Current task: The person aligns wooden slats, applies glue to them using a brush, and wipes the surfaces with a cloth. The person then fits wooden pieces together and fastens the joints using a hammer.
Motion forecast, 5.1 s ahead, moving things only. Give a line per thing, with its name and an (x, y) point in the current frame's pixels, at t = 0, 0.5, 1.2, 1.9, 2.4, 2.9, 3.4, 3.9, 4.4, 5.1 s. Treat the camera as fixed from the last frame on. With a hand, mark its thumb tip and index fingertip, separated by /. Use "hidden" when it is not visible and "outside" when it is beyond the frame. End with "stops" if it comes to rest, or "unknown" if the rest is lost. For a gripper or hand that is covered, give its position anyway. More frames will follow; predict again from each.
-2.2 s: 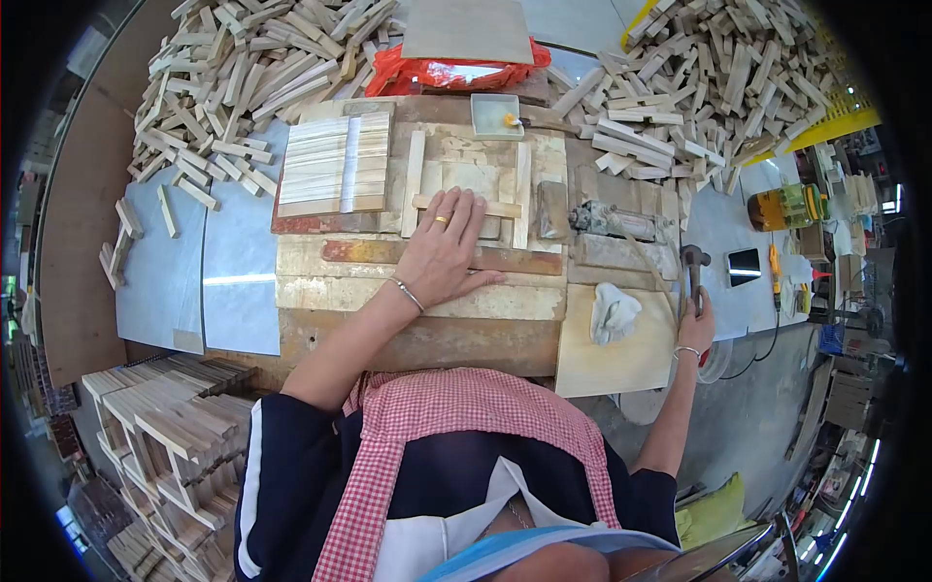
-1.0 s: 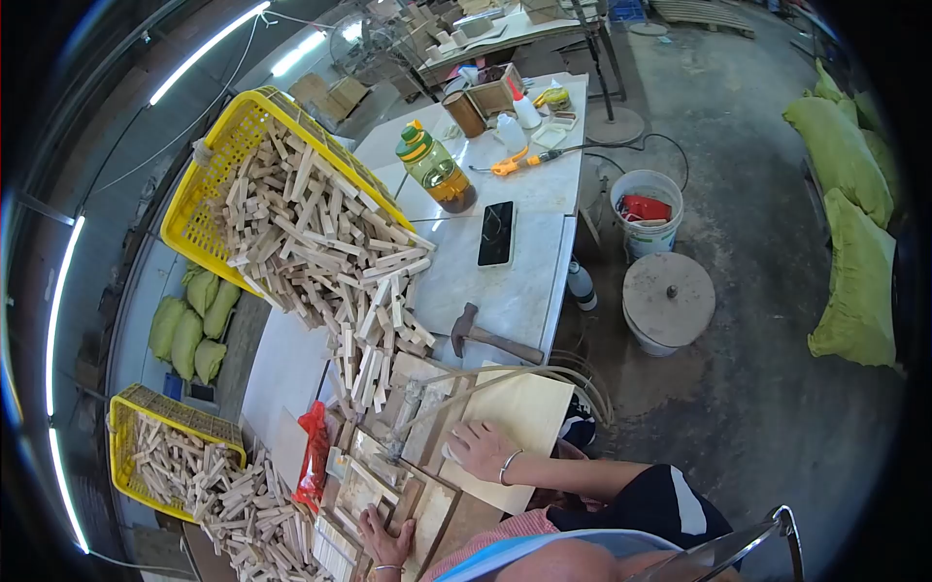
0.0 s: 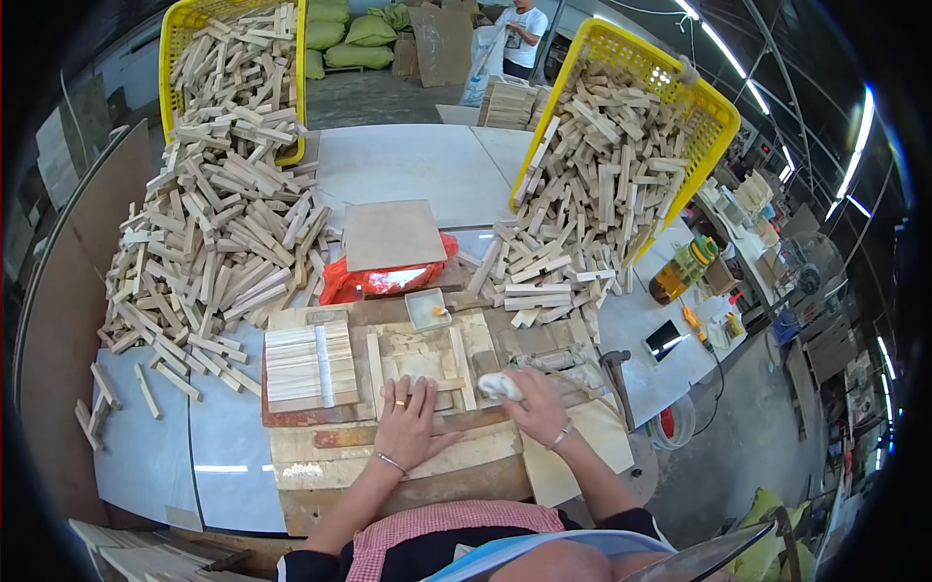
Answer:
white cloth: (498, 387) (467, 386) (373, 374) (507, 381) (559, 401) (554, 436) (537, 449) (533, 448) stops
left hand: (459, 434)/(432, 384) (459, 434)/(430, 383) (457, 433)/(435, 402) (423, 394)/(417, 383) (423, 386)/(416, 385) (438, 408)/(424, 382) (445, 415)/(427, 382) (441, 413)/(424, 381) (441, 413)/(424, 381) (453, 449)/(446, 418)
right hand: (505, 398)/(509, 372) (482, 401)/(474, 375) (389, 380)/(381, 367) (502, 393)/(509, 366) (549, 411)/(558, 388) (544, 444)/(552, 422) (530, 459)/(537, 436) stops

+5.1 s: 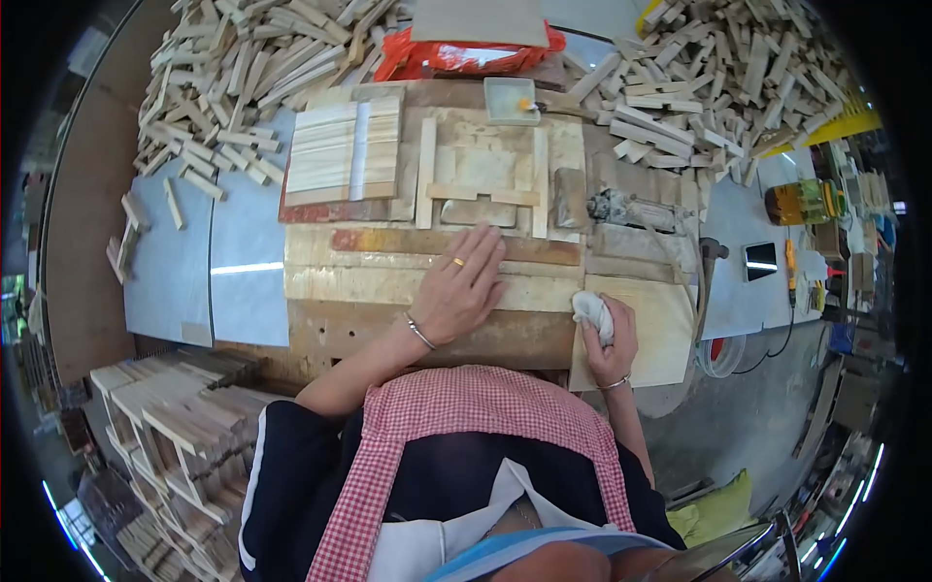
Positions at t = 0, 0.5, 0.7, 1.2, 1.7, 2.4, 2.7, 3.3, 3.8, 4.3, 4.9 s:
white cloth: (593, 314) (612, 323) (609, 322) (610, 320) (622, 310) hidden hidden hidden hidden (614, 309) (614, 309)
H-shaped wooden frame: (482, 194) (486, 192) (492, 186) (214, 240) (209, 272) stops
notched pale wooden slat: hidden hidden hidden (338, 195) (338, 195) (338, 195) (342, 190) (444, 158) (430, 160) stops
short wooden crosspiece: (591, 80) (591, 80) (591, 80) (591, 80) (591, 80) (591, 80) (591, 80) (591, 80) (591, 80) (577, 66) (473, 192)
left hand: (498, 284)/(501, 243) (496, 203)/(502, 186) (501, 198)/(502, 187) (218, 241)/(218, 229) (217, 273)/(215, 258) (347, 287)/(346, 267) (370, 299)/(371, 279) (360, 233)/(368, 214) (418, 190)/(443, 158) (422, 193)/(434, 164) (413, 195)/(429, 163)
right hand: (587, 323)/(602, 298) (606, 329)/(624, 306) (606, 329)/(621, 306) (606, 322)/(619, 300) (620, 319)/(635, 297) (330, 210)/(320, 189) (313, 216)/(309, 206) (425, 133)/(440, 102) (430, 144)/(439, 121) (574, 69)/(596, 68) (510, 194)/(508, 180)

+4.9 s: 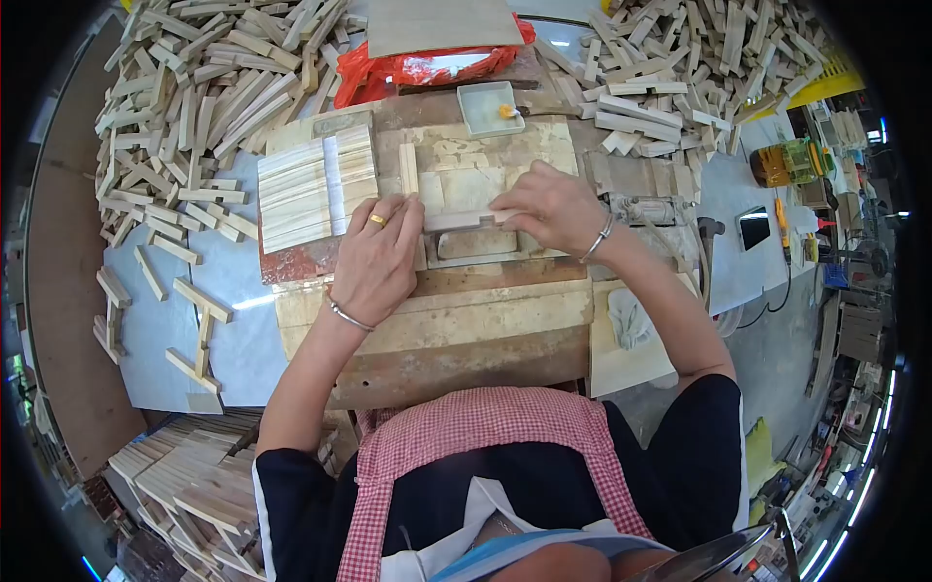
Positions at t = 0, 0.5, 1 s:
left hand: (405, 238)/(416, 201) (440, 258)/(427, 210) (523, 287)/(486, 211)

